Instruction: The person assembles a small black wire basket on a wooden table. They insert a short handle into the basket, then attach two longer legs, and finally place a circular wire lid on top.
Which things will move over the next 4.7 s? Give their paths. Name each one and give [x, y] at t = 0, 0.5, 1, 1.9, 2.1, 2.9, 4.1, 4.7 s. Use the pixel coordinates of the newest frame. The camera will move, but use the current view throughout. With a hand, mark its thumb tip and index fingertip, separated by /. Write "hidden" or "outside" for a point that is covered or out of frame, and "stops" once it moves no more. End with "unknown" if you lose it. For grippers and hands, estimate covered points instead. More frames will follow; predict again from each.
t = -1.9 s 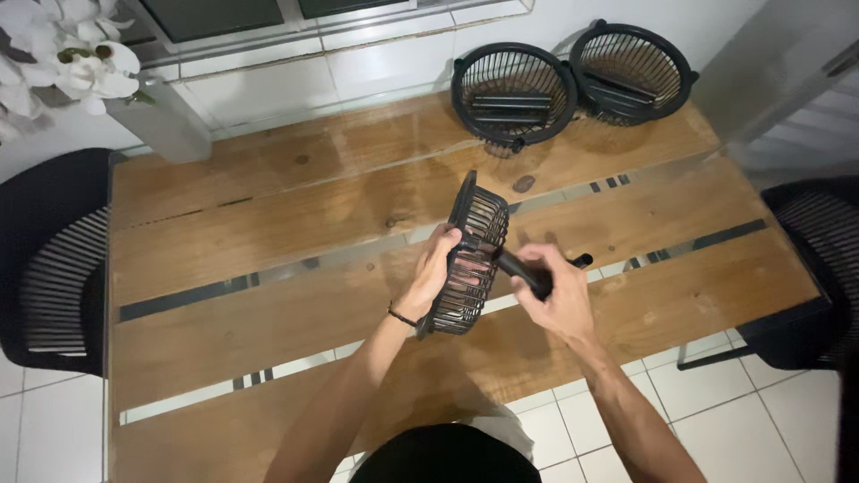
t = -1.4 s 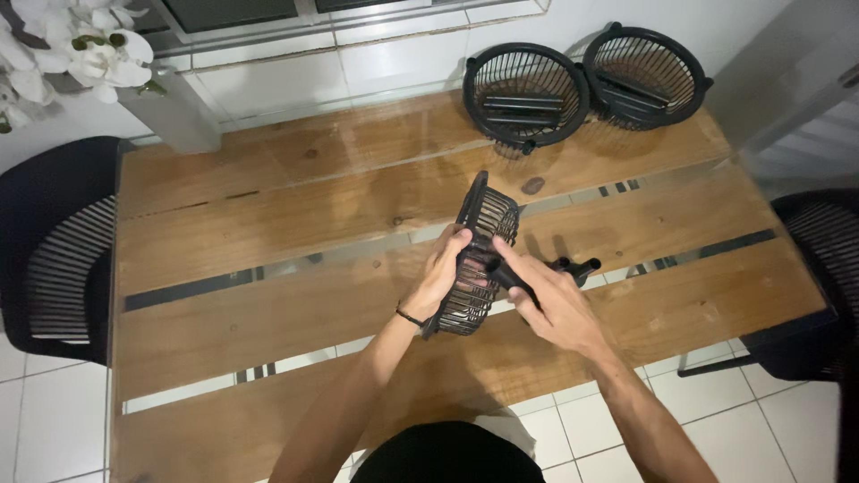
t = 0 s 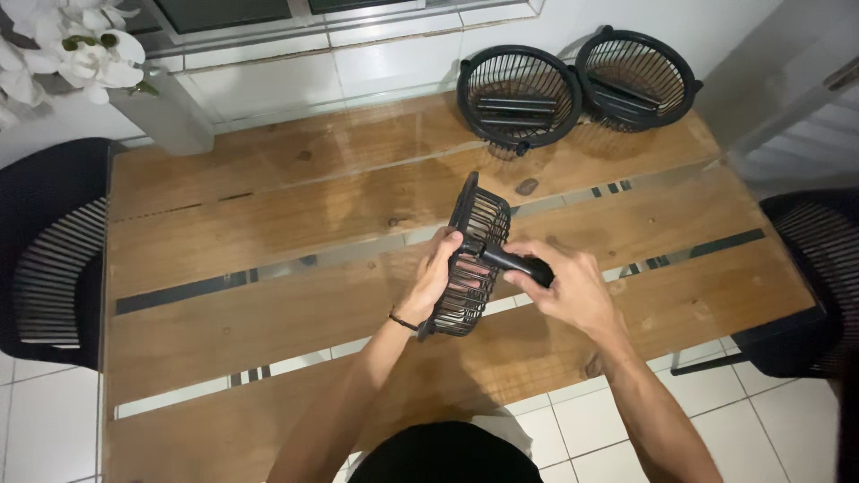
round black wire basket: [468, 258] [471, 260] [457, 268] [461, 268] [458, 267] [467, 265] [461, 231] [467, 229]
short black plastic leg: [518, 264] [512, 268] [503, 280] [491, 278] [484, 280] [488, 287] [481, 282] [481, 299]
left hand: [455, 234]/[469, 237] [460, 239]/[479, 242] [459, 243]/[460, 251] [448, 250]/[460, 251] [449, 247]/[461, 249] [450, 247]/[464, 248] [453, 245]/[460, 247] [457, 258]/[469, 245]
right hand: [505, 278]/[506, 243] [499, 273]/[499, 247] [501, 292]/[501, 266] [496, 291]/[497, 265] [495, 289]/[494, 270] [504, 285]/[497, 276] [517, 271]/[503, 278] [513, 290]/[502, 291]

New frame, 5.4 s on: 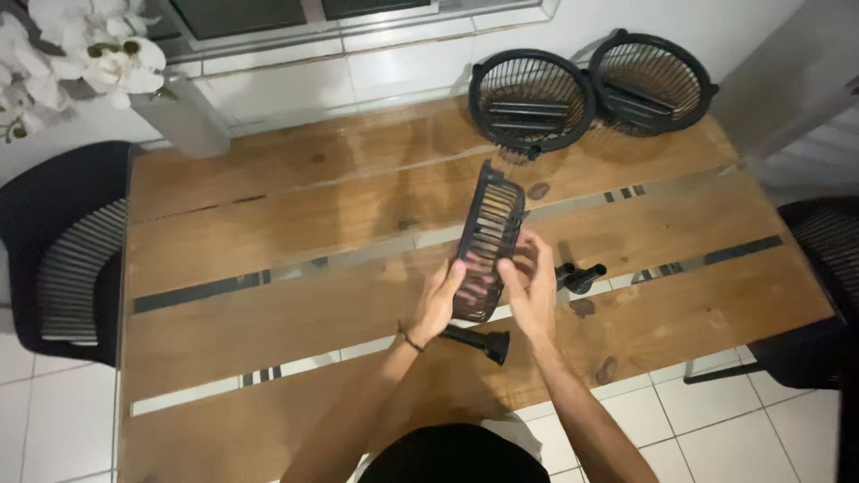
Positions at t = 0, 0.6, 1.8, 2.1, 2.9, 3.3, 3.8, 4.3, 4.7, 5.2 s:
round black wire basket: [489, 244] [483, 268] [475, 271] [478, 267] [475, 261] [473, 263] [486, 269] [488, 265] [484, 265] [473, 273]
short black plastic leg: [564, 274] [564, 274] [564, 274] [545, 286] [513, 329] [520, 298] [518, 292] [518, 294] [509, 286] [518, 288]
left hand: [458, 263]/[479, 263] [504, 259]/[512, 236] [499, 270]/[508, 252] [474, 262]/[481, 244] [476, 275]/[475, 254] [465, 273]/[471, 249] [477, 290]/[489, 257] [481, 291]/[484, 265] [498, 307]/[493, 256] [488, 276]/[458, 233]
right hand: [501, 267]/[519, 240] [491, 321]/[517, 286] [547, 278]/[561, 264] [536, 287]/[571, 257] [494, 312]/[481, 269] [519, 310]/[515, 248] [507, 296]/[508, 272] [537, 264]/[519, 275] [542, 271]/[531, 277] [545, 266]/[522, 271]

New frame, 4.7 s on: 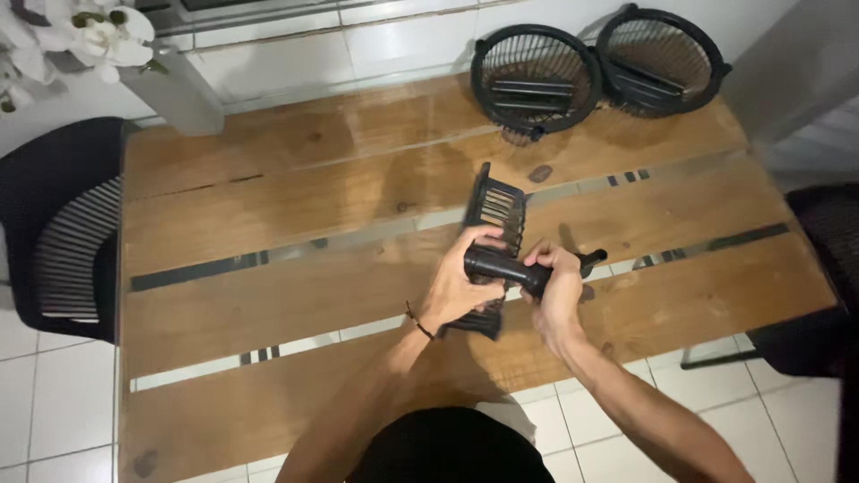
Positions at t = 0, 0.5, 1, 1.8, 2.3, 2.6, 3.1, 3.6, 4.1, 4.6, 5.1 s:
round black wire basket: [489, 250] [477, 258] [478, 255] [485, 249] [485, 236] [480, 231] [476, 233] [481, 241] [482, 250] [478, 254] [473, 243]
short black plastic leg: [482, 325] [479, 329] [479, 325] [484, 321] [478, 303] [488, 274] [503, 228] [494, 186] [498, 203] [504, 204] [509, 205]
short black plastic leg: [514, 271] [523, 273] [513, 270] [506, 280] [506, 275] [504, 276] [495, 321] [487, 330] [479, 335] [476, 335] [467, 321]
left hand: [502, 292]/[497, 241] [492, 261]/[462, 217] [475, 232]/[484, 226] [472, 236]/[486, 243] [474, 230]/[486, 227] [465, 246]/[472, 221] [459, 247]/[467, 223] [484, 242]/[489, 220] [488, 263]/[500, 234] [502, 292]/[507, 254] [493, 278]/[482, 227]
right hand: [547, 256]/[536, 262] [550, 251]/[527, 256] [537, 245]/[527, 253] [537, 278]/[526, 279] [542, 281]/[523, 275] [525, 273]/[522, 255] [509, 337]/[506, 312] [497, 348]/[499, 322] [487, 349]/[487, 323] [471, 343]/[480, 321] [517, 343]/[504, 302]

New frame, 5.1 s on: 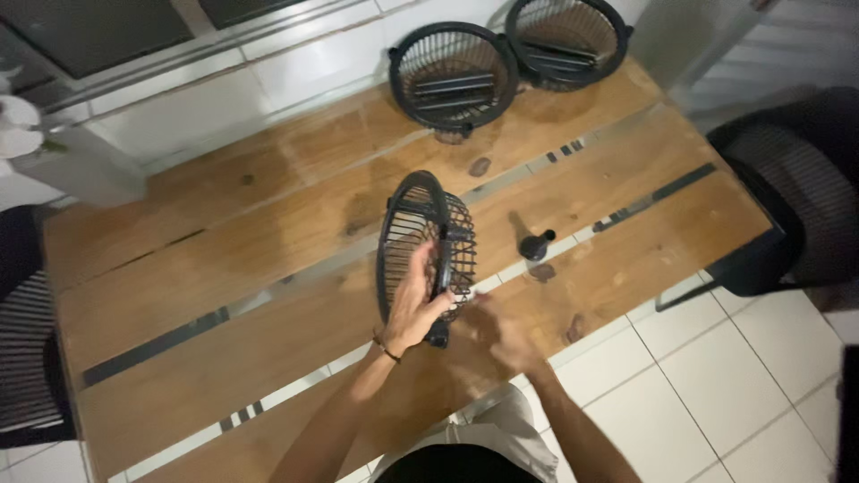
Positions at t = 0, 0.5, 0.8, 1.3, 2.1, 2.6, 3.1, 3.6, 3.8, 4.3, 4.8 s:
short black plastic leg: [450, 214] [456, 213] [456, 213] [456, 213] [456, 213] hidden hidden hidden hidden hidden [471, 211]
short black plastic leg: [436, 334] [440, 330] [440, 330] [440, 330] [440, 330] [437, 339] [434, 349] [438, 344] [432, 344] [412, 334] [413, 330]
short black plastic leg: [537, 246] [537, 246] [564, 249] [597, 250] [561, 255] [528, 261] [517, 261] [503, 252] [501, 259] [491, 269] [487, 263]
left hand: [449, 292]/[428, 243] [553, 293]/[549, 252] [562, 268]/[560, 230] [602, 253]/[590, 232] [559, 261]/[545, 250] [494, 273]/[466, 235] [466, 265]/[462, 238] [463, 264]/[449, 223] [466, 271]/[449, 223] [456, 224]/[462, 239] [453, 224]/[460, 241]
right hand: [490, 344]/[470, 306] [551, 247]/[561, 226] [564, 244]/[571, 229] [606, 248]/[617, 228] [555, 266]/[557, 228] [533, 276]/[526, 243] [520, 274]/[511, 245] [512, 259]/[500, 243] [512, 240]/[499, 239] [509, 269]/[483, 253] [485, 276]/[472, 247]

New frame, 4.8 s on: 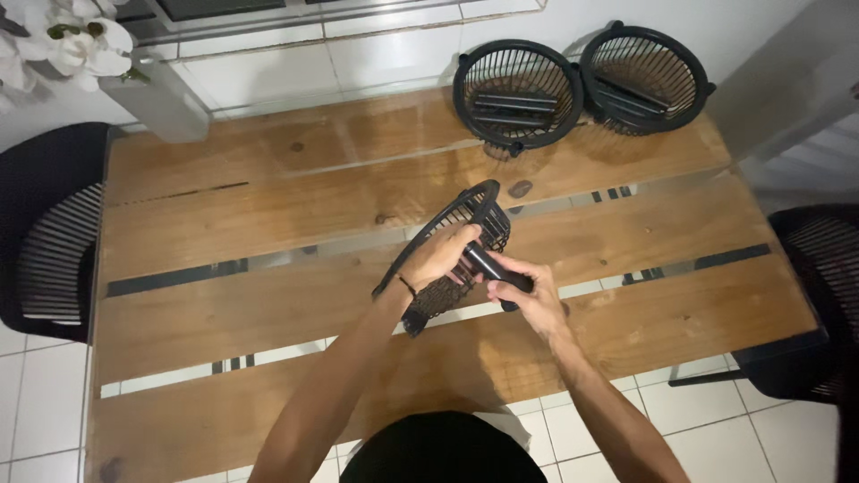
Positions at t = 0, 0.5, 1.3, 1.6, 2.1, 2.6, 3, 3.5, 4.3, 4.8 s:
round black wire basket: [446, 256] [455, 258] [463, 251] [455, 249] [438, 242] [444, 244] [445, 245] [445, 245] [449, 232] [440, 219]
short black plastic leg: [494, 221] [490, 215] [495, 202] [486, 202] [455, 198] [441, 190] [443, 193] [443, 193] [427, 178] [392, 149]
short black plastic leg: [413, 322] [432, 330] [445, 325] [436, 321] [385, 294] [389, 286] stops
short black plastic leg: [497, 272] [497, 272] [497, 263] [494, 257] [512, 282] hidden hidden hidden [515, 271] [526, 268]
left hand: [473, 228]/[476, 247] [464, 227]/[475, 246] [465, 225]/[472, 229] [468, 220]/[475, 231] [457, 298]/[465, 272] [497, 319]/[485, 259] [518, 302]/[537, 252] [517, 295]/[533, 249] [441, 321]/[440, 292] [439, 315]/[442, 296]
right hand: [491, 284]/[486, 253] [533, 256]/[519, 261] [526, 261]/[513, 259] [525, 252]/[510, 251] [530, 276]/[521, 269] [500, 260]/[524, 240] [503, 262]/[525, 249] [504, 264]/[518, 260] [402, 273]/[411, 261] [404, 266]/[412, 265]

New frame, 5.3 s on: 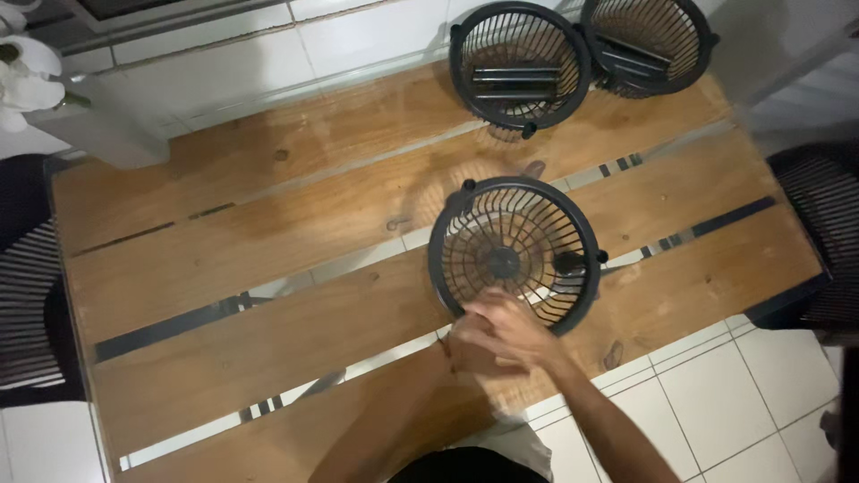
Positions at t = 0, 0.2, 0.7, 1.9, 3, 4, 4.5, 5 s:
round black wire basket: [514, 258] [514, 258] [557, 233] [554, 237] [439, 274] [435, 288] stops
short black plastic leg: [460, 203] [460, 203] [467, 226] hidden hidden [367, 273] stops
short black plastic leg: [431, 299] [431, 299] [431, 299] [431, 299] [474, 359] hidden hidden hidden
short black plastic leg: [569, 262] [569, 262] [576, 185] [558, 176] [479, 220] [477, 225] [477, 225] hidden
long black plastic tube: [515, 91] [515, 91] [515, 91] [515, 91] [515, 91] [515, 91] [517, 92] [518, 179]
left hand: [475, 309]/[477, 293] [473, 300]/[479, 287] [474, 275]/[488, 254] [506, 262]/[498, 245] [370, 297]/[381, 279] [506, 151]/[497, 117] [505, 149]/[499, 113] [511, 169]/[505, 143]
right hand: [464, 336]/[467, 309] [489, 330]/[483, 310] [575, 311]/[552, 293] [482, 242]/[467, 234] [488, 354]/[483, 335] [535, 114]/[528, 99] [525, 107]/[521, 93] [525, 202]/[523, 195]

